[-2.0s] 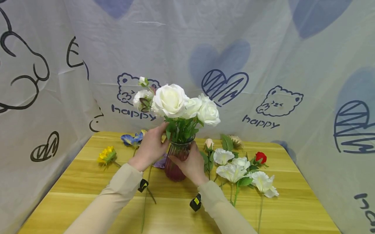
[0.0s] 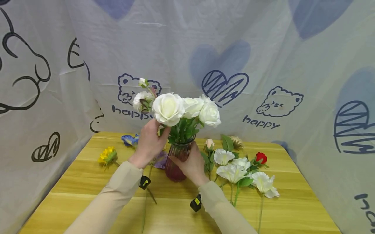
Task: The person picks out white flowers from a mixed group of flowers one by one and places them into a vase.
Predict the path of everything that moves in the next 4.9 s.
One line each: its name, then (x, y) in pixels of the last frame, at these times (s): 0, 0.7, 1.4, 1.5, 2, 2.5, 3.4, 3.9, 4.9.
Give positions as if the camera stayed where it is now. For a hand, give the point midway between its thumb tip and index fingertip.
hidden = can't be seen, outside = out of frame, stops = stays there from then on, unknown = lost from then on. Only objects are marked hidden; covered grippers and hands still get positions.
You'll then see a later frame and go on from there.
left hand: (169, 123) (171, 125) (154, 146) (153, 150) (159, 165) (178, 178) (201, 189) (202, 190) (197, 187)
right hand: (179, 146) (180, 146) (179, 146) (179, 146) (184, 151) (207, 168) (230, 191) (224, 193) (224, 188)

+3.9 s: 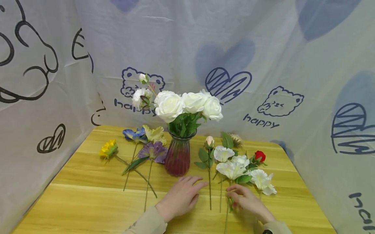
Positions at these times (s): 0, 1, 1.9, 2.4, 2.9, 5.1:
white iris: (231, 170) (228, 169) (233, 156) (249, 133) (263, 115) (216, 113)
left hand: (202, 185) (197, 181) (177, 149) stops
right hand: (224, 188) (223, 184) (226, 171) (231, 150) (237, 132) (204, 119)

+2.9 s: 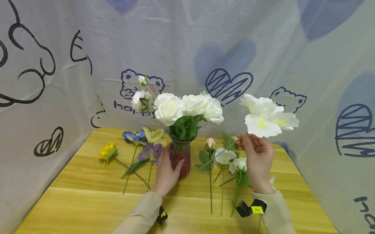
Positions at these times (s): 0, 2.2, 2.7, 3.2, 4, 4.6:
white iris: (265, 118) (216, 115) (209, 123) (208, 125) (208, 130) (209, 129)
right hand: (238, 134) (205, 122) (199, 130) unknown

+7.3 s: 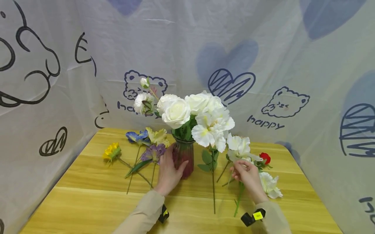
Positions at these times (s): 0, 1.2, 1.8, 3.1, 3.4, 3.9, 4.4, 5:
white iris: (240, 149) (282, 122) (245, 124) (244, 116) (239, 113) (220, 117) (218, 128) (216, 129)
right hand: (230, 160) (248, 132) (217, 137) (223, 124) (218, 124) (205, 132) (204, 132) (200, 135)

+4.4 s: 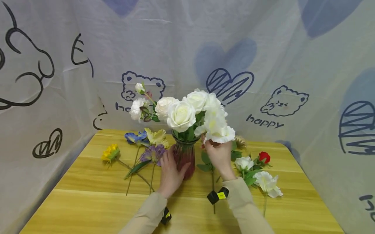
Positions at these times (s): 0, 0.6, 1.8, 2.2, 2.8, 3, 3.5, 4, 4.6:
left hand: (182, 151) (179, 153) (189, 178) (210, 187) (221, 198) (221, 198) (220, 197) (221, 198) (218, 194)
right hand: (202, 133) (198, 135) (223, 165) (241, 176) (243, 185) (240, 184) (240, 181) (240, 178) (237, 175)

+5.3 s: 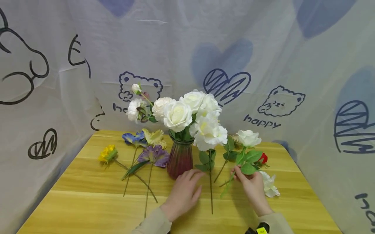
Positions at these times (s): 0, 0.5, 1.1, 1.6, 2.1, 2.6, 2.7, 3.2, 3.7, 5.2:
white rose with bright green stem: (247, 142) (256, 127) (271, 126) (245, 124) (224, 121) (216, 116) (215, 115) (217, 110) (212, 107) (213, 107)
left hand: (202, 176) (184, 163) (176, 157) stops
right hand: (231, 163) (228, 148) (227, 136) (209, 131) (204, 126) (197, 129) stops

